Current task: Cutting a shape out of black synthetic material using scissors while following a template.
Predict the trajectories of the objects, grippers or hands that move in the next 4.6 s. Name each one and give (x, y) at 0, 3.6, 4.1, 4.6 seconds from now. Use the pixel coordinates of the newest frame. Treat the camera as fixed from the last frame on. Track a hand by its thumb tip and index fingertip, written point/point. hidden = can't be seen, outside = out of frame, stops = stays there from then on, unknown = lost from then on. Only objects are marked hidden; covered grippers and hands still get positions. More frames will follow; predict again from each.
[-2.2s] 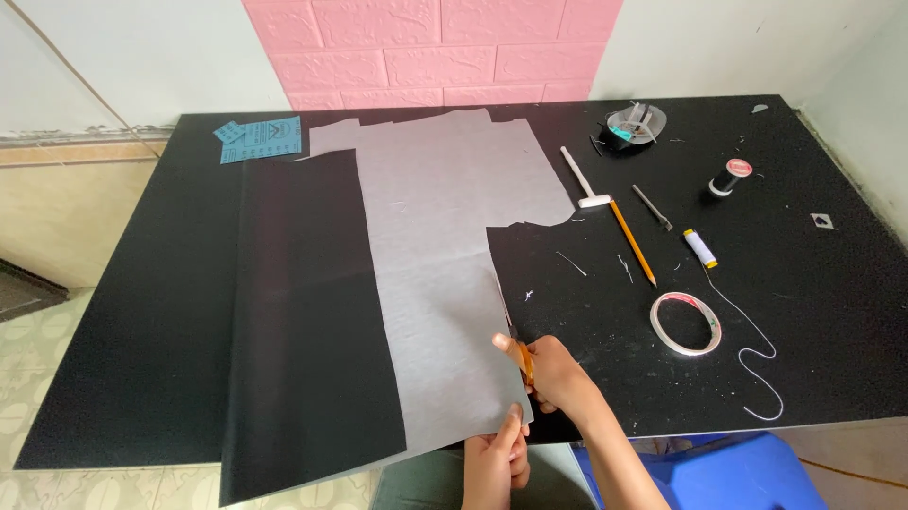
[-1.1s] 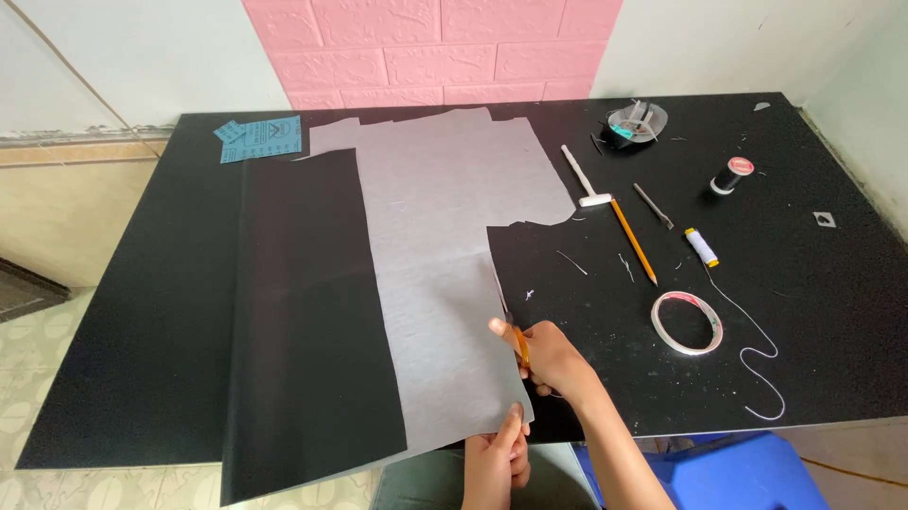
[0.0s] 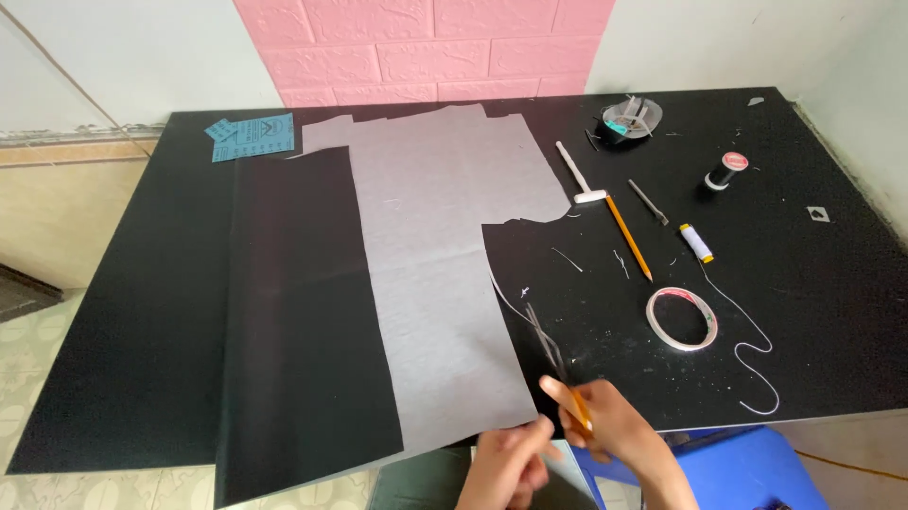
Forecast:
orange-handled scissors: (560, 373) (499, 453) (507, 451) (498, 451)
black synthetic sheet with grey backing: (380, 280) (383, 262) stops
left hand: (549, 420)/(561, 462) (468, 389)/(480, 394) (439, 389)/(459, 381) (439, 387)/(460, 378)
right hand: (540, 375)/(575, 425) (483, 474)/outside (484, 470)/outside unknown

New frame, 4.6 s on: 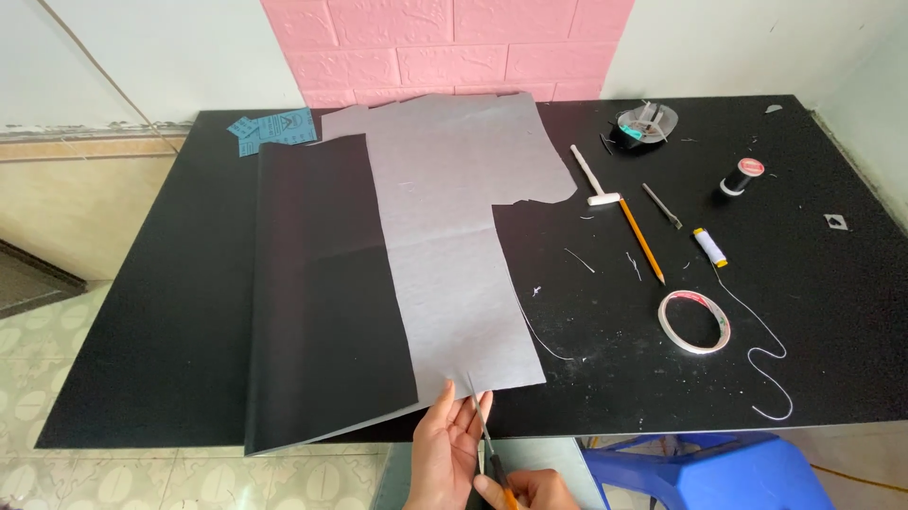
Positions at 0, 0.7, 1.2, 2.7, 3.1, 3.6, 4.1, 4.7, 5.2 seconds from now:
orange-handled scissors: (504, 449) (489, 449) (540, 447) (619, 393) (600, 389) (611, 357) (604, 350) (621, 342) (602, 340)
left hand: (448, 382)/(469, 375) (451, 381)/(474, 375) (451, 383)/(469, 376) (477, 382)/(473, 407) (470, 382)/(481, 374) (489, 375)/(492, 378) (484, 377)/(494, 369) (487, 372)/(492, 372) (478, 376)/(490, 373)

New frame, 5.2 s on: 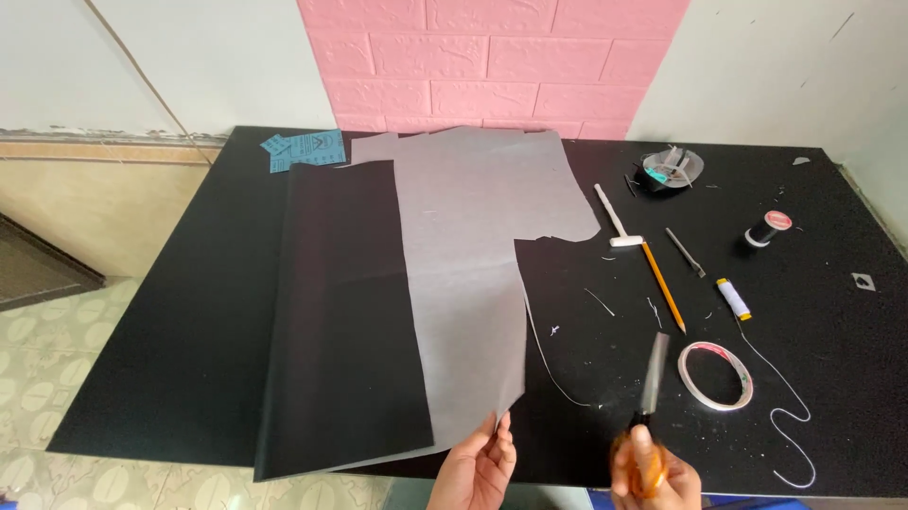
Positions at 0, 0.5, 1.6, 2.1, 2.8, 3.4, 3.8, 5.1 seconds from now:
orange-handled scissors: (643, 418) (621, 392) (611, 381) (611, 381) (611, 381) (611, 381) (611, 381) (592, 288)
left hand: (491, 415)/(503, 412) (494, 419)/(508, 407) (541, 403)/(576, 407) (534, 379)/(535, 351) (511, 345)/(489, 297) (503, 334)/(500, 303) (504, 367)/(488, 326) (480, 416)/(506, 371)
right hand: (643, 429)/(617, 456) (627, 428)/(620, 418) unknown

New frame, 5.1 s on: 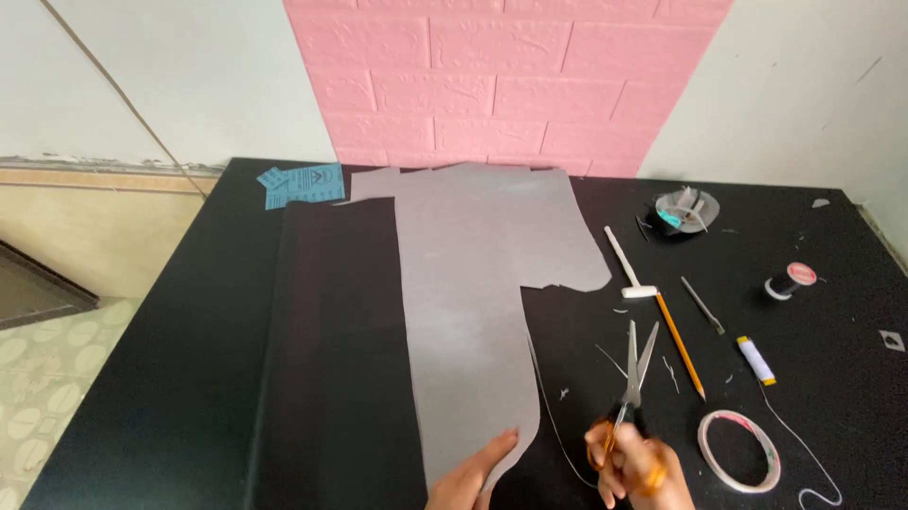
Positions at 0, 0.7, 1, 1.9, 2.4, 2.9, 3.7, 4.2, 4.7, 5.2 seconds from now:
orange-handled scissors: (630, 411) (593, 462) (562, 455) (550, 431) (549, 426) (551, 424) (550, 426) (555, 426) (546, 410) (546, 409)
left hand: (487, 484)/(515, 433) (523, 495)/(529, 451) stops
right hand: (628, 422)/(586, 444) (580, 432)/(584, 479) (552, 440)/(563, 482) (551, 432)/(566, 471) (550, 426)/(561, 468) (555, 434)/(561, 467) (555, 432)/(561, 467) (544, 421)/(557, 472) (540, 413)/(553, 456) (540, 410)/(551, 452)

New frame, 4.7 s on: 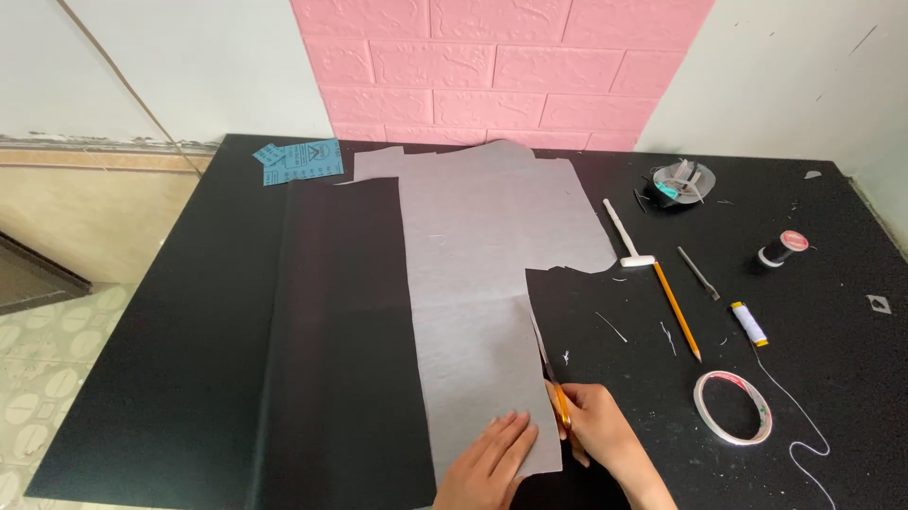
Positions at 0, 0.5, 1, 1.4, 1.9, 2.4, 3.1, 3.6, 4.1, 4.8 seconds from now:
orange-handled scissors: (552, 377) (551, 378) (549, 375) (547, 370) (567, 405) (655, 420) (635, 402) stops
left hand: (526, 469)/(535, 428) (524, 471)/(535, 428) (524, 468)/(535, 429) (522, 470)/(534, 428) (532, 477)/(540, 430) (537, 479)/(542, 431) (487, 387)/(446, 378) (531, 498)/(524, 438) (531, 491)/(524, 440) (526, 496)/(528, 475)
right hand: (542, 387)/(556, 427) (542, 384)/(553, 424) (535, 377)/(552, 421) (536, 375)/(553, 417) (558, 411)/(574, 461) (645, 450)/(648, 463) (661, 422)/(663, 428) (562, 423)/(551, 425) (594, 414)/(574, 409) (594, 412)/(575, 397)

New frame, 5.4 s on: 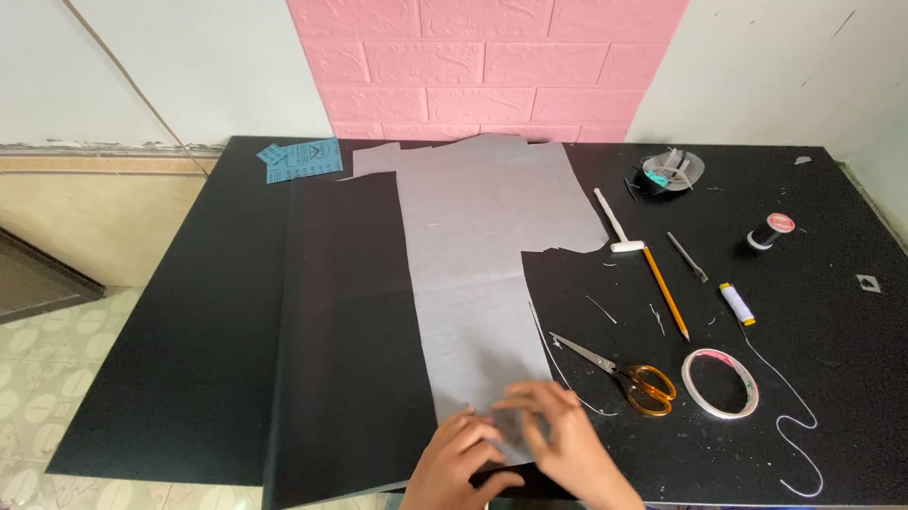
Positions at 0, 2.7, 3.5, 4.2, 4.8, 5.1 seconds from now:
orange-handled scissors: (619, 373) (524, 500) (670, 377) (662, 378) stops
left hand: (526, 476)/(499, 464) (474, 443)/(474, 404) (477, 439)/(476, 402) (475, 438)/(476, 402) (474, 440)/(473, 407) (475, 440)/(471, 390)
right hand: (526, 415)/(501, 393) (507, 503)/outside (682, 398)/(695, 391) (548, 419)/(554, 405) (504, 451)/(495, 447) (508, 448)/(495, 447)

